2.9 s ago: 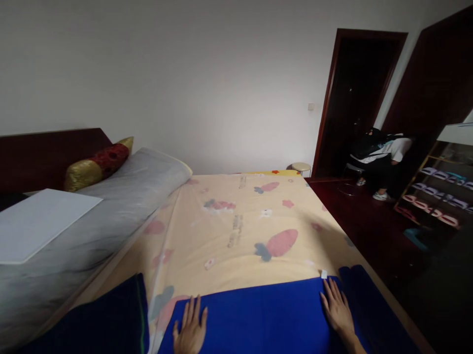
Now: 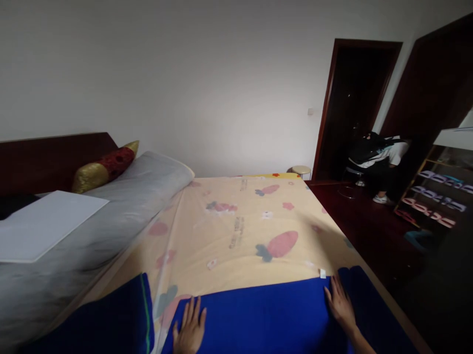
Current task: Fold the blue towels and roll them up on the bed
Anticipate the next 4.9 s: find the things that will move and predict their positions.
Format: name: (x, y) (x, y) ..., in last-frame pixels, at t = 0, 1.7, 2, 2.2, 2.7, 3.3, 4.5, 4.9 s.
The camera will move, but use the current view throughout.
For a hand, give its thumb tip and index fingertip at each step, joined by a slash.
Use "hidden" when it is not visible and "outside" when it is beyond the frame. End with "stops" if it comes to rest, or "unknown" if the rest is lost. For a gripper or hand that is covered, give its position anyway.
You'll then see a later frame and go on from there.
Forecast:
blue towel with white tag: (260, 325) (263, 327) (263, 327) (266, 321) (256, 314) (263, 306) (268, 317) (269, 322)
left hand: (207, 314)/(203, 300) (265, 286)/(261, 285) (260, 272)/(256, 269) (245, 262)/(244, 263) outside/(172, 327) (195, 309)/(194, 290) outside outside

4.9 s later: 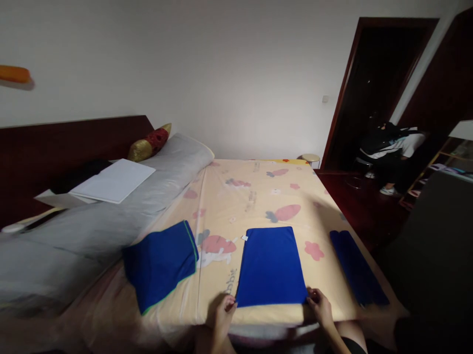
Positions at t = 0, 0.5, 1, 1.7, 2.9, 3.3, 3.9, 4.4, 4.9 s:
left hand: (240, 299)/(236, 302) (236, 301)/(233, 303) (267, 290)/(270, 274) (267, 296)/(271, 280) (259, 302)/(263, 282) (265, 262)/(270, 249) (254, 238)/(252, 229) (265, 267)/(269, 255) (243, 301)/(248, 284)
right hand: (308, 297)/(308, 295) (311, 297)/(311, 295) (275, 294)/(274, 279) (276, 298)/(272, 283) (283, 301)/(284, 286) (271, 264)/(268, 252) (281, 238)/(286, 230) (273, 270)/(273, 257) (305, 305)/(297, 289)

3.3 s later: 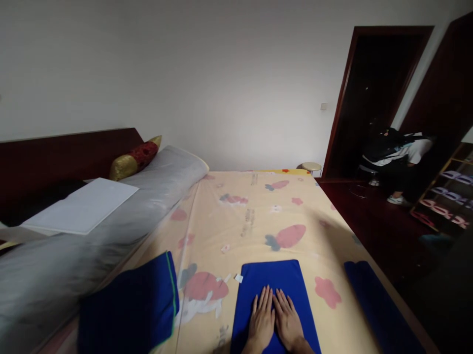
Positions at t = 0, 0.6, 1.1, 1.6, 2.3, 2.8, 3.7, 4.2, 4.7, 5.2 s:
left hand: (267, 310)/(274, 290) (253, 274)/(251, 261) (269, 319)/(272, 301) outside/(245, 350) outside outside outside outside outside outside
right hand: (276, 314)/(271, 295) (286, 272)/(292, 260) (279, 322)/(277, 303) outside outside outside outside outside outside outside

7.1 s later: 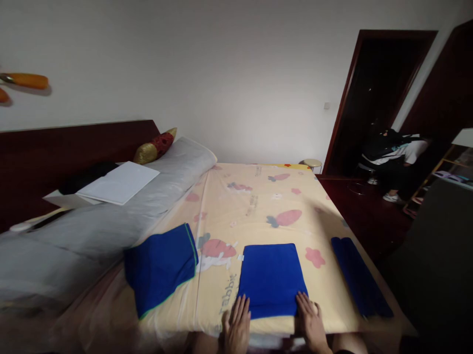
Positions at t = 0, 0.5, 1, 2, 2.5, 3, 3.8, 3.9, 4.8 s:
left hand: (246, 316)/(251, 298) (263, 310)/(266, 292) (245, 318)/(249, 305) (240, 313)/(246, 303) (244, 308)/(249, 293) (268, 303)/(275, 289) (241, 324)/(251, 304) (241, 322)/(252, 304) (250, 307)/(254, 291)
right hand: (301, 313)/(294, 296) (280, 309)/(280, 293) (303, 324)/(294, 305) (303, 309)/(297, 301) (297, 304)/(291, 291) (273, 306)/(265, 294) (309, 321)/(299, 302) (308, 317)/(298, 301) (292, 303)/(291, 290)

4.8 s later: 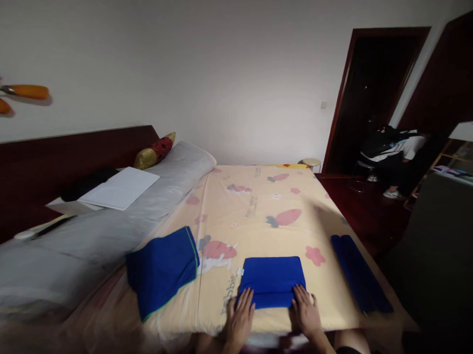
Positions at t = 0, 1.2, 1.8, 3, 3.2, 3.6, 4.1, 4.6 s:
left hand: (251, 306)/(255, 290) (253, 295)/(254, 282) (248, 294)/(249, 283) (250, 283)/(251, 270) (239, 299)/(241, 285) (243, 309)/(252, 292) (245, 298)/(250, 289) (248, 295)/(250, 283)
right hand: (293, 301)/(291, 288) (285, 292)/(289, 279) (288, 289)/(291, 277) (294, 281)/(296, 270) (303, 294)/(300, 281) (305, 315)/(296, 295) (297, 294)/(292, 289) (295, 288)/(297, 277)

